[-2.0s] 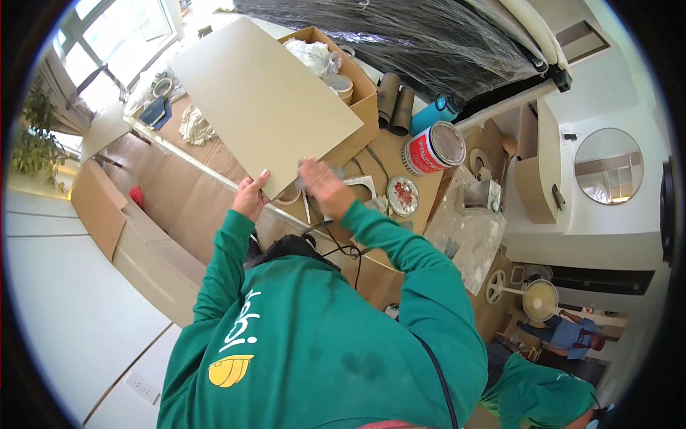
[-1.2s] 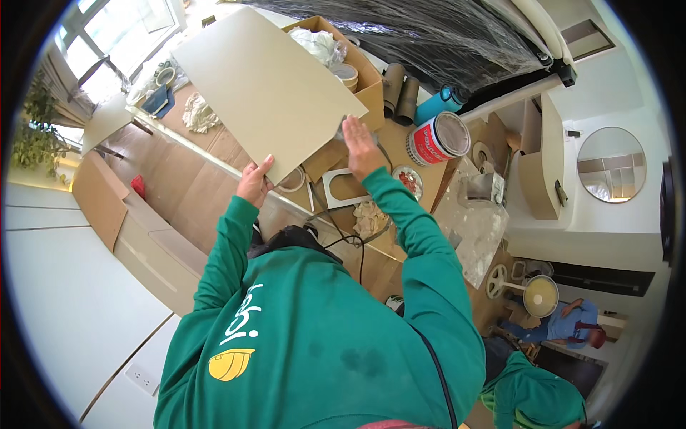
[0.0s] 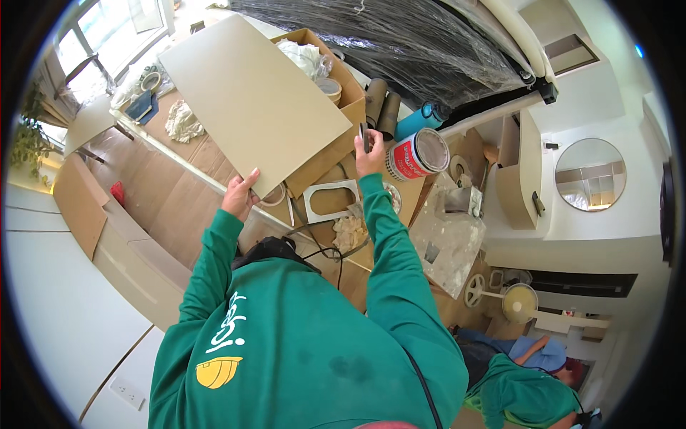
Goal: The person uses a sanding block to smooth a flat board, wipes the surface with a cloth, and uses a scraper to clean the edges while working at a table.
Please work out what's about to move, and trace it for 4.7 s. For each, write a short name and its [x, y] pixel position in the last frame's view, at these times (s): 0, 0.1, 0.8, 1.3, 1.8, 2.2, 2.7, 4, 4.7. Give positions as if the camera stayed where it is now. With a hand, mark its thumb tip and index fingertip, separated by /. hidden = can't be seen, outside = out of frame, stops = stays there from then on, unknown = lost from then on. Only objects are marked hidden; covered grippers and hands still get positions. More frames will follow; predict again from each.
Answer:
beige flat board: [254, 101] [253, 100] [258, 99] [257, 101] [256, 100] [252, 98] [258, 84] [170, 111] [240, 94]
folded gray sandpaper: [364, 136] [357, 137] [345, 145] [343, 141] [331, 149] [344, 142] [333, 141] [304, 166] hidden
right hand: [355, 139]/[364, 129] [351, 140]/[360, 127] [332, 161]/[331, 141] [332, 166]/[326, 145] [332, 166]/[327, 144] [334, 166]/[331, 143] [334, 159]/[332, 135] [308, 185]/[300, 158] [366, 136]/[369, 116]

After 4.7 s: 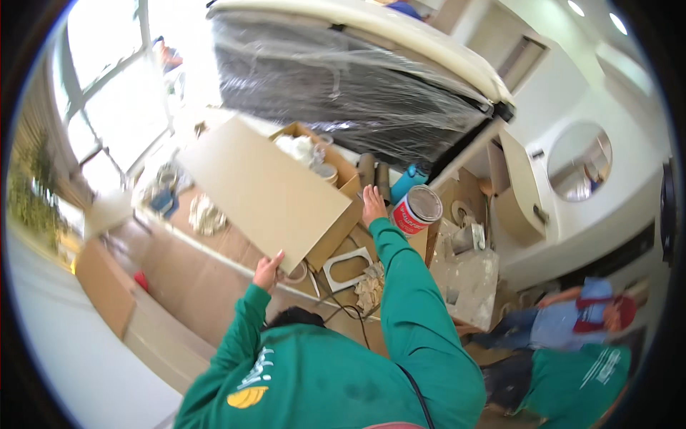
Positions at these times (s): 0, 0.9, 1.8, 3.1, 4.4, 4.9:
beige flat board: [263, 191] [305, 206] [270, 204] [270, 204] [263, 196] [268, 192]
folded gray sandpaper: hidden [412, 268] [368, 330] [333, 308] [310, 257] [303, 266]
left hand: [278, 253]/[279, 260] [316, 233]/[325, 201] [330, 243]/[343, 210] [325, 308]/[327, 299] [280, 246]/[280, 242] [281, 245]/[282, 241]
right hand: [364, 206]/[362, 188] [406, 272]/[395, 275] [367, 332]/[367, 325] [335, 316]/[333, 313] [316, 261]/[308, 248] [313, 269]/[303, 253]

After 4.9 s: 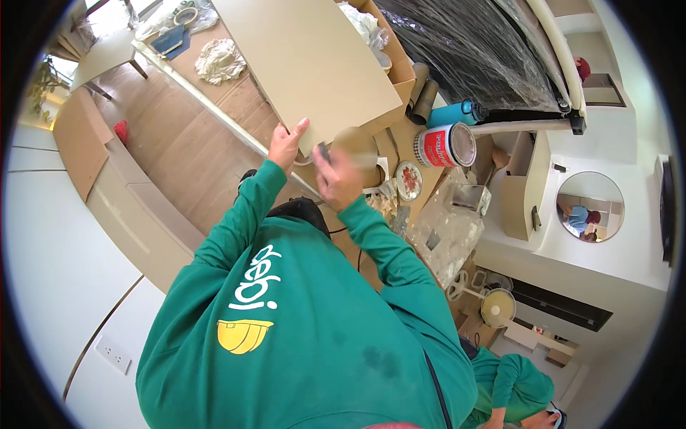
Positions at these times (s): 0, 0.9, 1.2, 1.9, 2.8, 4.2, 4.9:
beige flat board: [309, 56] [296, 42] [308, 43] [308, 43] [308, 43] [300, 58] [301, 59]
folded gray sandpaper: [324, 153] [359, 200] [375, 230] [360, 312] [363, 232] [355, 139] [359, 133]
left hand: [306, 119]/[306, 115] [290, 110]/[297, 112] [282, 98]/[290, 109] [285, 178]/[283, 178] [204, 123]/[202, 124] [327, 60]/[314, 36] [327, 60]/[315, 36]
right hand: [333, 161]/[330, 139] [356, 200]/[365, 188] [376, 233]/[377, 225] [366, 315]/[368, 310] [361, 237]/[367, 232] [350, 148]/[350, 129] [348, 153]/[346, 132]

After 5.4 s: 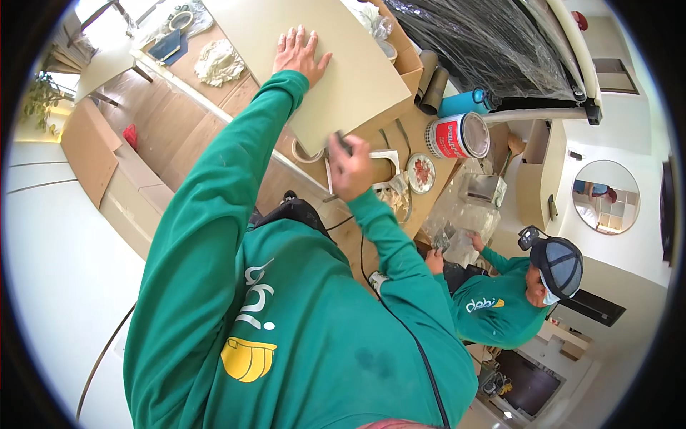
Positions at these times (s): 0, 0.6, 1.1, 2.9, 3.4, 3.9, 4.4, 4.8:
folded gray sandpaper: [341, 144] [320, 157] [303, 183] [322, 165] [319, 161] [328, 157] [360, 124] [369, 134]
right hand: [332, 161]/[328, 141] [325, 169]/[323, 150] [309, 197]/[301, 181] [318, 185]/[313, 168] [321, 175]/[317, 156] [325, 173]/[321, 155] [358, 145]/[360, 120] [366, 151]/[366, 125]

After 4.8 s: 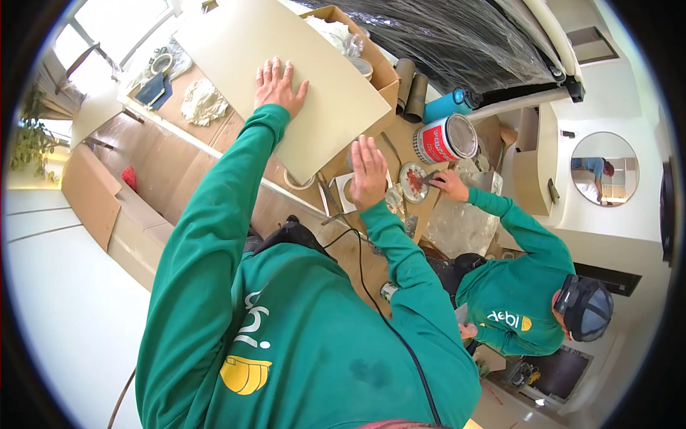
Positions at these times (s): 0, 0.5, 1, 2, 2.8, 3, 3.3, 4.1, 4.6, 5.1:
folded gray sandpaper: [355, 153] [328, 163] [316, 168] [357, 126] [325, 166] [339, 143] [403, 109] [390, 118] [278, 252] [392, 262]
right hand: [355, 170]/[351, 145] [333, 175]/[324, 152] [340, 164]/[328, 145] [358, 143]/[358, 120] [348, 163]/[337, 141] [347, 157]/[341, 133] [397, 122]/[403, 104] [388, 112]/[388, 107] [294, 251]/[276, 233] [392, 271]/[399, 252]

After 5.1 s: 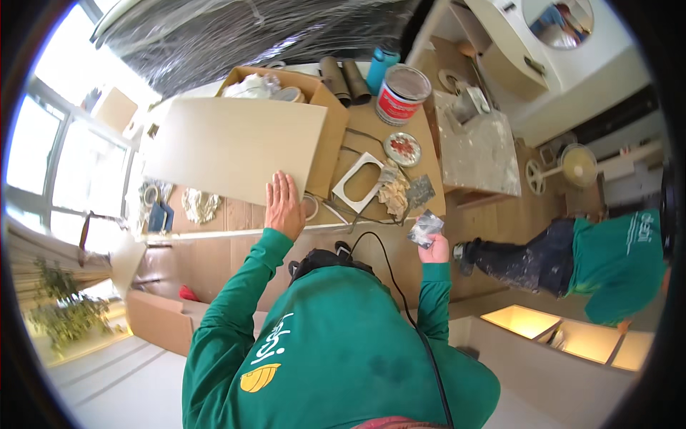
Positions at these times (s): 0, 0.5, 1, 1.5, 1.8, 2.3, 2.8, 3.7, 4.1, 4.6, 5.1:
folded gray sandpaper: [426, 227] [442, 193] hidden hidden hidden hidden hidden hidden hidden hidden hidden
crumpled white cloth: [200, 205] [200, 205] [200, 205] [200, 205] [207, 200] [169, 216] [299, 177] [305, 146] [288, 250] [298, 187] [289, 244]
left hand: [301, 202]/[288, 175] [307, 134]/[305, 111] [298, 196]/[296, 169] [208, 217]/[190, 212] [215, 208]/[200, 199] [167, 226]/[165, 222] [249, 165]/[248, 148] unknown
right hand: [429, 235]/[426, 214] [438, 201]/[445, 189] [436, 188]/[441, 177] [429, 179]/[435, 166] [430, 217]/[443, 203] [324, 213]/[342, 194] [291, 200]/[291, 170] [319, 157]/[306, 139] [311, 252]/[292, 235] [313, 198]/[307, 178] [311, 252]/[295, 233]

